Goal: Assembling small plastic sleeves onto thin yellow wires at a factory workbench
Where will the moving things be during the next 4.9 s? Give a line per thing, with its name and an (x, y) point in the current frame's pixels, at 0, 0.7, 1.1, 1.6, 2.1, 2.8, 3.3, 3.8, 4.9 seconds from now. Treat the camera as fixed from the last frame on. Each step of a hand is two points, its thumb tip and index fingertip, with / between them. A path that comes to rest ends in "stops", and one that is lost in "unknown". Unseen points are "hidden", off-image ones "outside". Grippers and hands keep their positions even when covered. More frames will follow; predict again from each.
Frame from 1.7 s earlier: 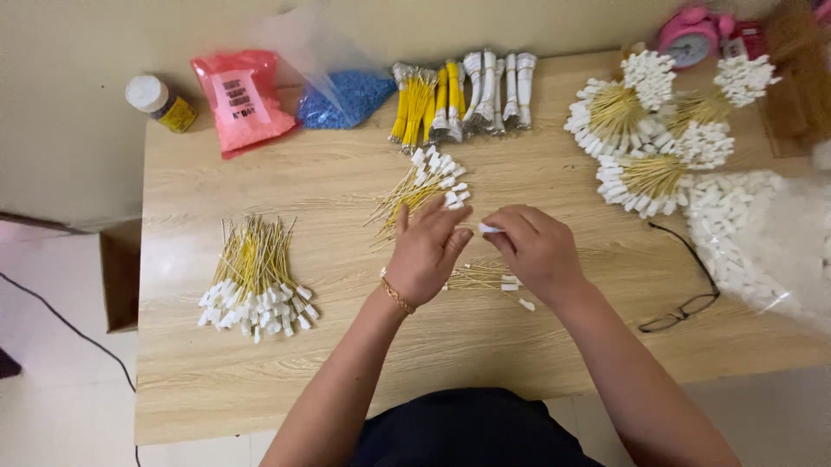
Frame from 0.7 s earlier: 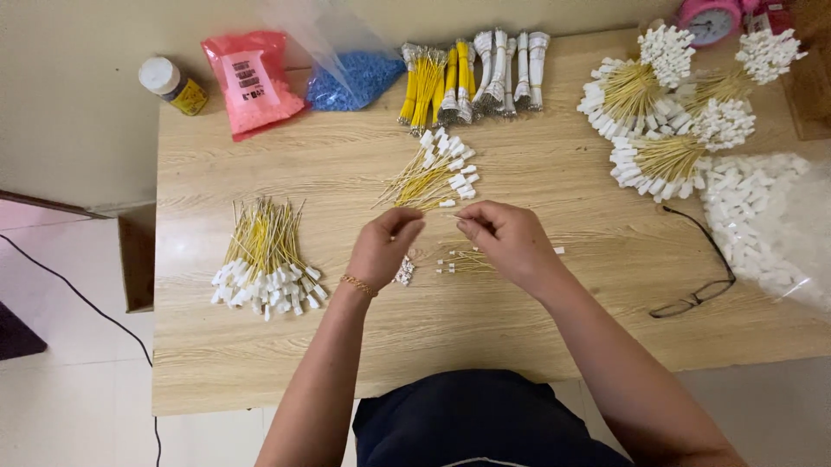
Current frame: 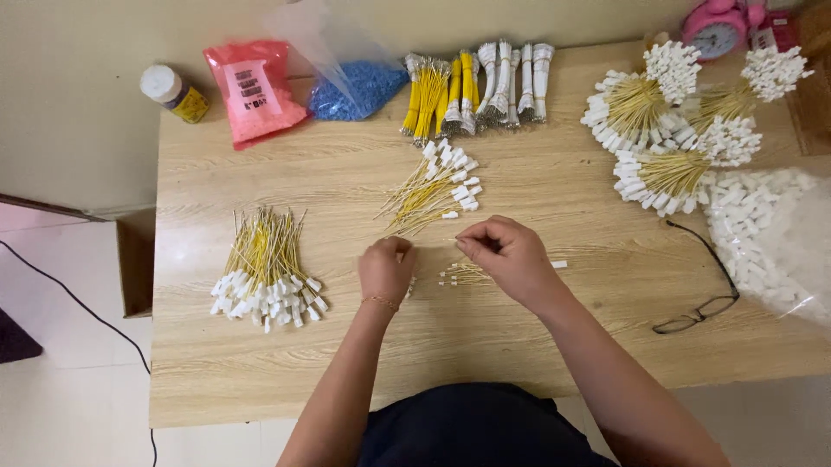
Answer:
yellow wire with white sleeve: (509, 253) (520, 260) (522, 258) (520, 254) (519, 260) (525, 259) (521, 251) (519, 241) hidden
left hand: (417, 250)/(410, 247) (461, 246)/(465, 234) (463, 249)/(467, 236) (467, 247)/(471, 236) (457, 237)/(463, 229) (463, 249)/(468, 239) (465, 243)/(468, 233) (462, 240)/(465, 231) (448, 219)/(444, 216)
right hand: (462, 244)/(460, 238) (492, 256)/(494, 261) (494, 255)/(497, 261) (495, 248)/(493, 255) (499, 259)/(486, 262) (491, 258)/(498, 260) (489, 245)/(496, 254) (484, 236)/(491, 242) (474, 232)/(479, 217)

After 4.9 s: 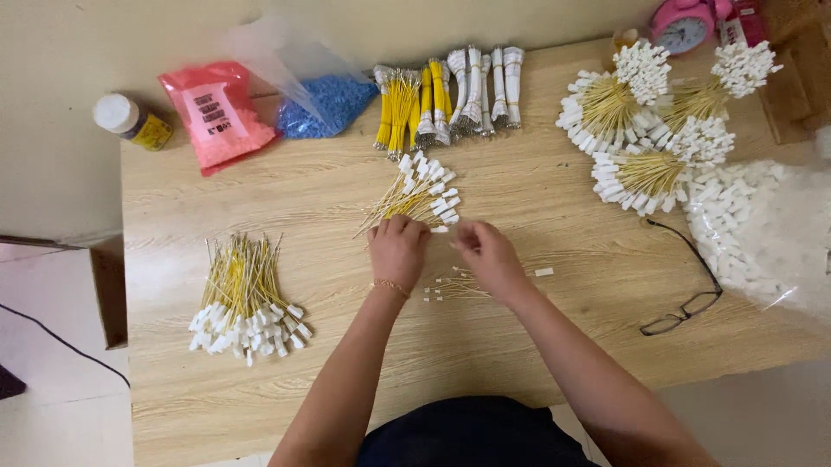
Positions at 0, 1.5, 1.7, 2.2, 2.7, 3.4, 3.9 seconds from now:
yellow wire with white sleeve: (408, 233) (485, 280) (488, 278) (490, 281) (493, 293) (513, 294) (519, 292)
left hand: (427, 235)/(423, 233) (419, 296)/(407, 277) (409, 305)/(401, 287) (394, 288)/(389, 285) (412, 260)/(413, 247) (434, 279)/(448, 271) (435, 280)/(448, 272)
right hand: (453, 249)/(458, 233) (446, 258)/(443, 257) (444, 277)/(445, 270) (447, 282)/(445, 276) (454, 292)/(457, 288) (472, 292)/(471, 303) (480, 290)/(474, 305)

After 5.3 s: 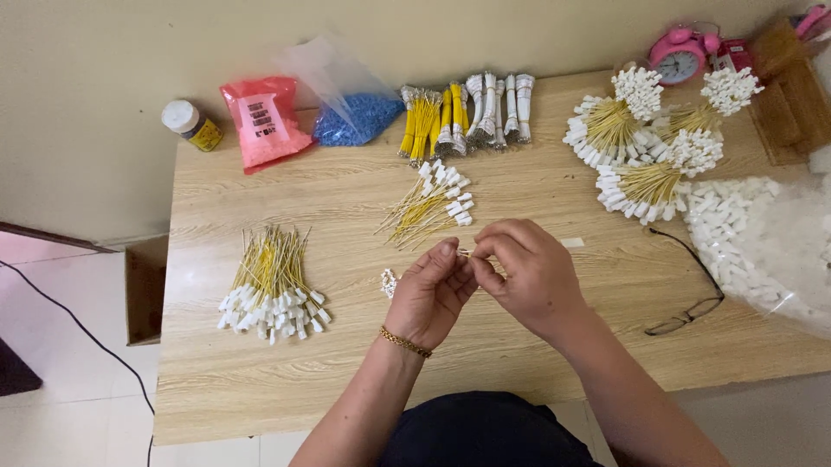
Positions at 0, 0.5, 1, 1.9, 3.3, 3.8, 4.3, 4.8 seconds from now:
yellow wire with white sleeve: (519, 252) (523, 252) (506, 269) hidden hidden hidden hidden hidden
yellow wire with white sleeve: hidden hidden hidden (440, 212) (495, 272) stops
left hand: (449, 250)/(455, 243) (453, 253)/(458, 246) (463, 282)/(461, 281) (442, 240)/(432, 214) (418, 276)/(421, 274) (444, 285)/(444, 281) (411, 298)/(407, 283) (410, 296)/(405, 295)
right hand: (478, 250)/(481, 259) (483, 252)/(486, 261) (470, 286)/(473, 281) (475, 219)/(476, 209) (454, 261)/(452, 270) (448, 272)/(449, 272) (451, 273)/(450, 271) (452, 280)/(451, 278)

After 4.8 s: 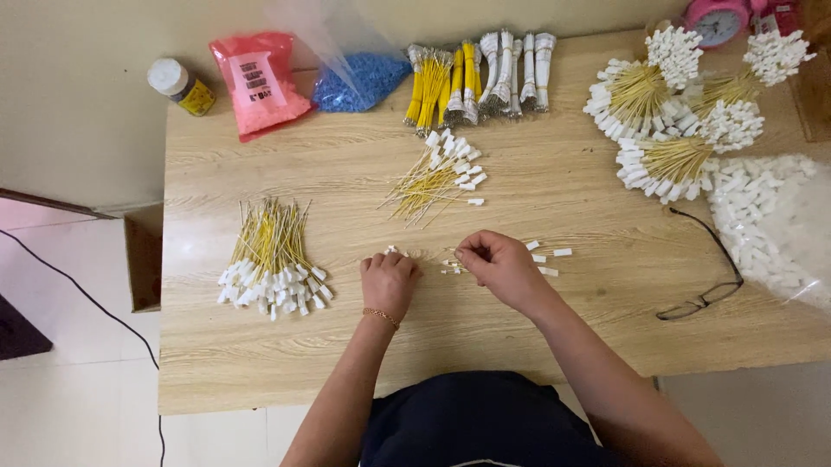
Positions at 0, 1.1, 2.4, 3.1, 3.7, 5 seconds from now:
left hand: (416, 270)/(411, 269) (455, 246)/(463, 233) (456, 243)/(473, 238) (448, 235)/(460, 227) (457, 236)/(469, 226) (460, 241)/(473, 230)
right hand: (463, 257)/(461, 255) (480, 247)/(483, 245) (475, 247)/(479, 252) (477, 256)/(463, 245) (472, 264)/(476, 261) (485, 241)/(491, 249)

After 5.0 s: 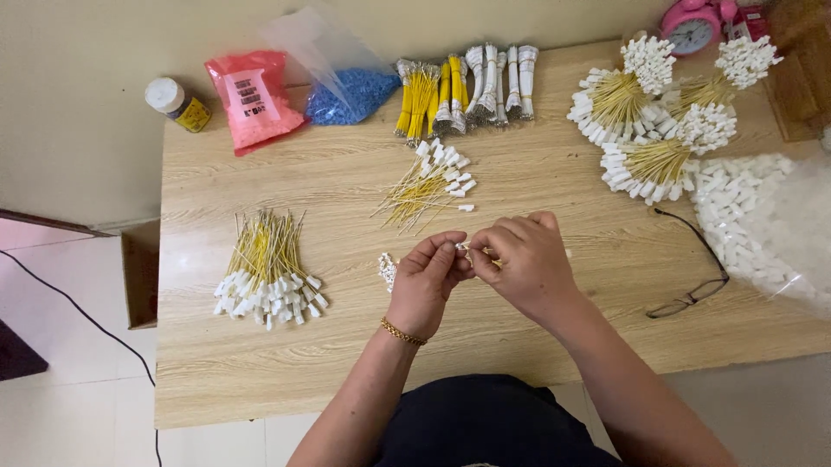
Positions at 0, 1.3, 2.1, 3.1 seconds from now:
yellow wire with white sleeve: (432, 205) (432, 205) (464, 229) (506, 262)
left hand: (450, 246)/(461, 235) (445, 273)/(450, 270) (467, 234)/(466, 230) (407, 275)/(398, 264)
right hand: (472, 244)/(478, 252) (473, 240)/(471, 231) (493, 237)/(495, 225) (476, 270)/(476, 268)

